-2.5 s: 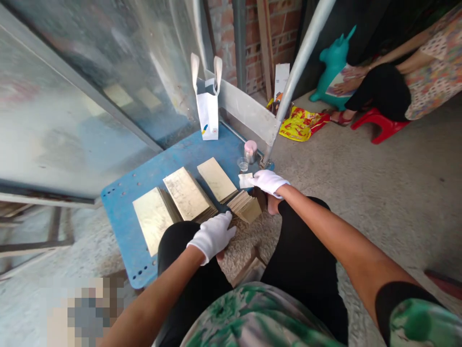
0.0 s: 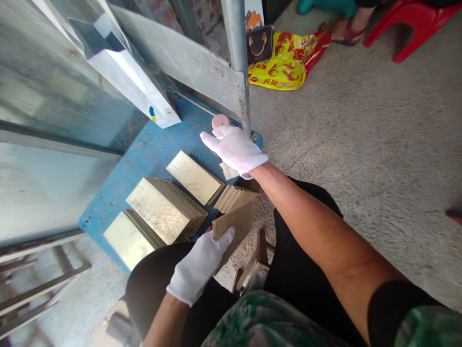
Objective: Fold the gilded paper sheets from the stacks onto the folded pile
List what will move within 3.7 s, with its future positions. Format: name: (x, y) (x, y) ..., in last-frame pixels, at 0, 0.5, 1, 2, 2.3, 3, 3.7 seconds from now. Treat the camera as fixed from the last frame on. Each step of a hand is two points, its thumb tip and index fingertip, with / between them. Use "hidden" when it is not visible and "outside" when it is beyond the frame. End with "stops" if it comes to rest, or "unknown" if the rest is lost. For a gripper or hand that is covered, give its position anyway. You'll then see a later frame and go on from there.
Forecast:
gilded paper sheet: hidden hidden (170, 176) (185, 175) (187, 174) stops
right hand: (201, 133)/(208, 144) (198, 128)/(208, 144) (201, 140)/(195, 140) (204, 146)/(196, 142) (204, 147)/(196, 143) (202, 143)/(198, 141) (200, 144)/(197, 142)

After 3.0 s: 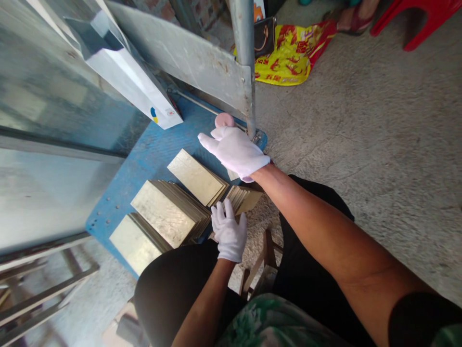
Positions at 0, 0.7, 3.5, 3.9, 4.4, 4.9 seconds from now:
left hand: (241, 214)/(226, 201) (248, 224)/(238, 204) unknown
right hand: (208, 143)/(203, 141) (205, 145)/(202, 142) (211, 154)/(205, 150) (205, 152)/(211, 158) (202, 155)/(209, 161) (197, 153)/(209, 162)

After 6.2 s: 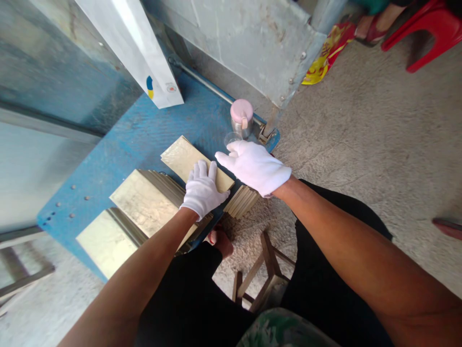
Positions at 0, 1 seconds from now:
gilded paper sheet: (191, 162) (216, 171)
left hand: (231, 190)/(213, 161) (247, 216)/(250, 194)
right hand: (216, 153)/(229, 162) (232, 141)/(236, 149)

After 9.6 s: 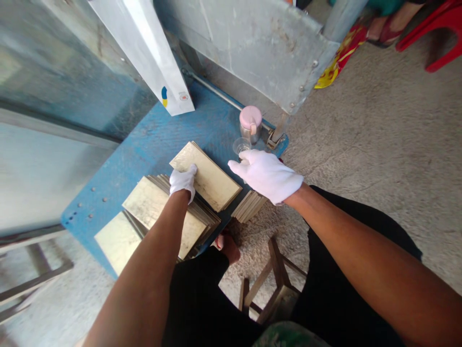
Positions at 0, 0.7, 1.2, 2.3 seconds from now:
gilded paper sheet: hidden (208, 174) (206, 174) (221, 176)
right hand: (229, 164)/(241, 170) (230, 163)/(242, 170) (232, 163)/(243, 169) (238, 153)/(247, 161)

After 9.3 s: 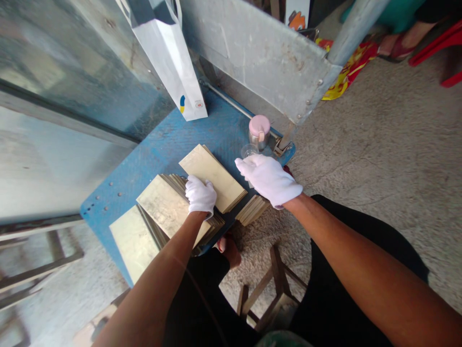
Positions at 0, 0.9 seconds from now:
left hand: (207, 182)/(195, 181) (248, 198)/(244, 187)

